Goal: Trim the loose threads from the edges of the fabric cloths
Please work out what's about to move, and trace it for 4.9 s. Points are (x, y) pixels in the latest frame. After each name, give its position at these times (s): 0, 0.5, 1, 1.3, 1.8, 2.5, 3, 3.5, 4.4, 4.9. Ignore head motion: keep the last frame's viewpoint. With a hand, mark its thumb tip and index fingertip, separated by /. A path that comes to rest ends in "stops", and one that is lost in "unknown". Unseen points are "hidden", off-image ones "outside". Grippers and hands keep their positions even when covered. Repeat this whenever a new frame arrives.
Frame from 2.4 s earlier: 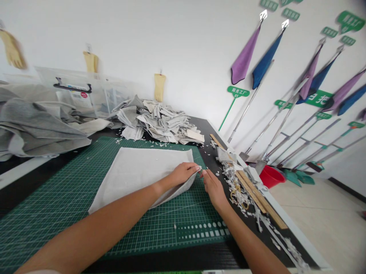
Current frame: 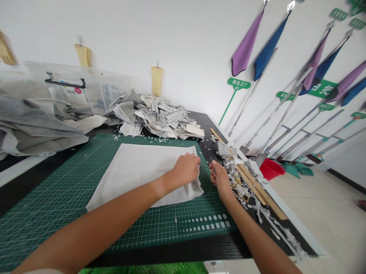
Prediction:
white fabric cloth: (146, 172) (158, 183) (160, 191) (157, 185) (155, 183) stops
blue utility knife: (213, 170) (213, 170) (209, 166) (209, 164) (206, 159) (209, 162) stops
left hand: (199, 166)/(200, 167) (197, 171)/(202, 171) (198, 162)/(200, 160) (200, 159)/(199, 159) (204, 160)/(204, 160) (204, 157)/(205, 161) stops

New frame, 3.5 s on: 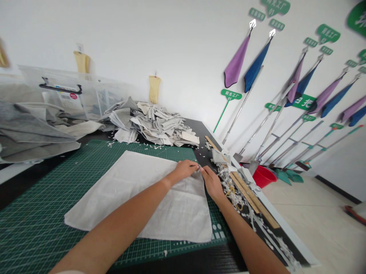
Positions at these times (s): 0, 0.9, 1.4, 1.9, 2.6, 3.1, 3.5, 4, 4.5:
white fabric cloth: (149, 192) (148, 192) (148, 192) (148, 192) (166, 203) (160, 197) (152, 197) stops
blue utility knife: (202, 169) (203, 170) (203, 169) (208, 170) (211, 172) (209, 171) (160, 153) (139, 153) (137, 156)
left hand: (199, 166)/(199, 170) (199, 166)/(200, 170) (200, 167)/(201, 170) (200, 167)/(202, 170) (143, 161)/(148, 160) (122, 151)/(124, 152) (125, 149)/(126, 149) (126, 151)/(126, 152) (127, 157)/(129, 157)
right hand: (203, 169)/(202, 176) (205, 168)/(204, 176) (205, 168)/(205, 176) (203, 168)/(203, 172) (206, 169)/(206, 172) (204, 168)/(206, 170) (153, 152)/(155, 155) (134, 154)/(137, 153) (131, 156)/(131, 157)

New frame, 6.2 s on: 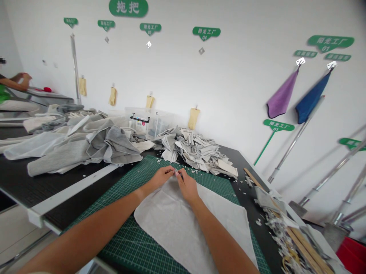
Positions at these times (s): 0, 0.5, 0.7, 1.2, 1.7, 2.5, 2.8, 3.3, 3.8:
white fabric cloth: (190, 225) (191, 225) (191, 226) (191, 226) (191, 226) (185, 213) (178, 182) (189, 147) (200, 152)
blue utility knife: (181, 176) (180, 175) (180, 176) (179, 175) (188, 173) hidden hidden (198, 182) (198, 182)
left hand: (176, 172)/(176, 173) (175, 172)/(177, 173) (176, 173)/(177, 174) (176, 173)/(177, 175) (176, 172)/(176, 174) (171, 148)/(170, 153) (167, 119)/(166, 125) (152, 95)/(151, 98) (165, 102)/(165, 106)
right hand: (178, 173)/(178, 175) (178, 174)/(178, 175) (178, 174)/(178, 176) (179, 174)/(178, 176) (187, 171)/(189, 173) (192, 177)/(194, 180) (208, 183)/(208, 184) (246, 142)/(244, 143) unknown

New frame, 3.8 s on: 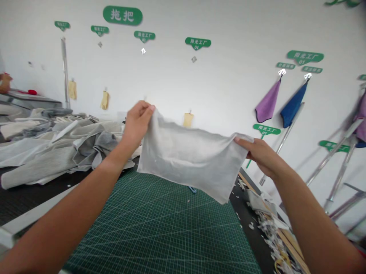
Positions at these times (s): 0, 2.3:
white fabric cloth: (192, 158) (197, 151)
left hand: (156, 109)/(156, 113) (149, 159)/(152, 156)

